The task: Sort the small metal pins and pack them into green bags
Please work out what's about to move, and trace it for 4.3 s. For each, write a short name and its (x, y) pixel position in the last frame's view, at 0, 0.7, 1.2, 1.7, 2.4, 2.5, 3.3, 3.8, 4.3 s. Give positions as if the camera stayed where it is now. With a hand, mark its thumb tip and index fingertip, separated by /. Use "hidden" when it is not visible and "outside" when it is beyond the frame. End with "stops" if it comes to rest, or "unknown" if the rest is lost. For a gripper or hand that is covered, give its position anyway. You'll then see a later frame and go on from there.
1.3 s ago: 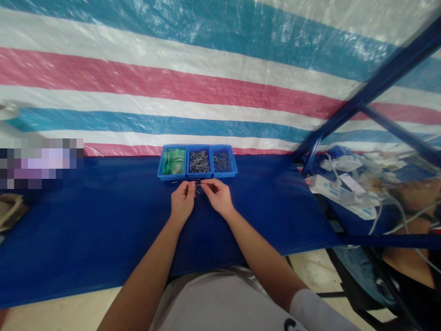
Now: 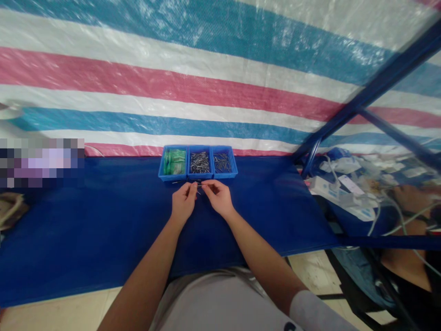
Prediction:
left hand: (196, 184)/(197, 192) (198, 185)/(199, 188) (199, 187)/(195, 179) (199, 186)/(196, 183) stops

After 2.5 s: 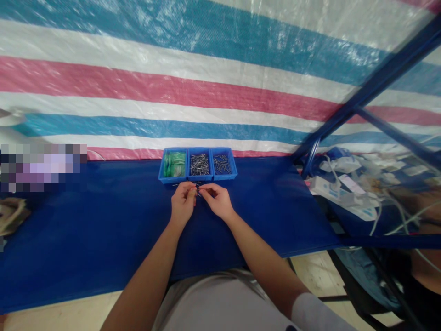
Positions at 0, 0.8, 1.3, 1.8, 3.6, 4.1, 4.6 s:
left hand: (196, 187)/(195, 186) (199, 189)/(194, 182) (197, 188)/(195, 183) (197, 188)/(196, 184) (198, 189)/(193, 182) (183, 183)/(188, 183) (182, 182)/(185, 183)
right hand: (200, 190)/(199, 188) (201, 189)/(199, 187) (200, 190)/(198, 188) (200, 191)/(198, 189) (200, 190)/(199, 188) (203, 185)/(201, 179) (200, 195)/(196, 189)

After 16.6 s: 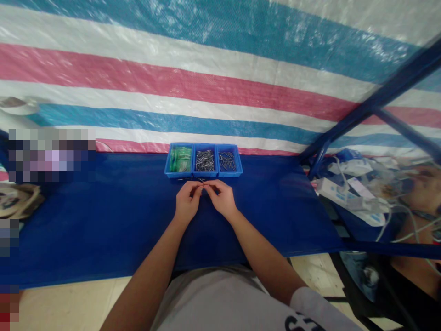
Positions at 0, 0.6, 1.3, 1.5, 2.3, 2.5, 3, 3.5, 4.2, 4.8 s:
left hand: (201, 187)/(202, 185) (199, 185)/(201, 195) (198, 184)/(198, 197) (194, 183)/(198, 194) (194, 182)/(198, 191) (194, 183)/(199, 191) (197, 184)/(200, 192) (205, 189)/(204, 184) (201, 186)/(202, 186) (200, 186)/(200, 186)

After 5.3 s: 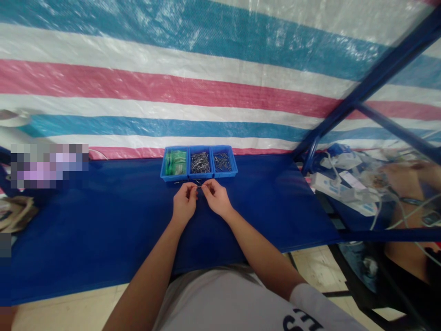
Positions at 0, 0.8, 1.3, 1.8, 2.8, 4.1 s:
left hand: (196, 188)/(197, 187) (193, 186)/(195, 191) (194, 186)/(197, 190) (198, 188)/(198, 190) (199, 188)/(200, 190) (199, 188)/(198, 200)

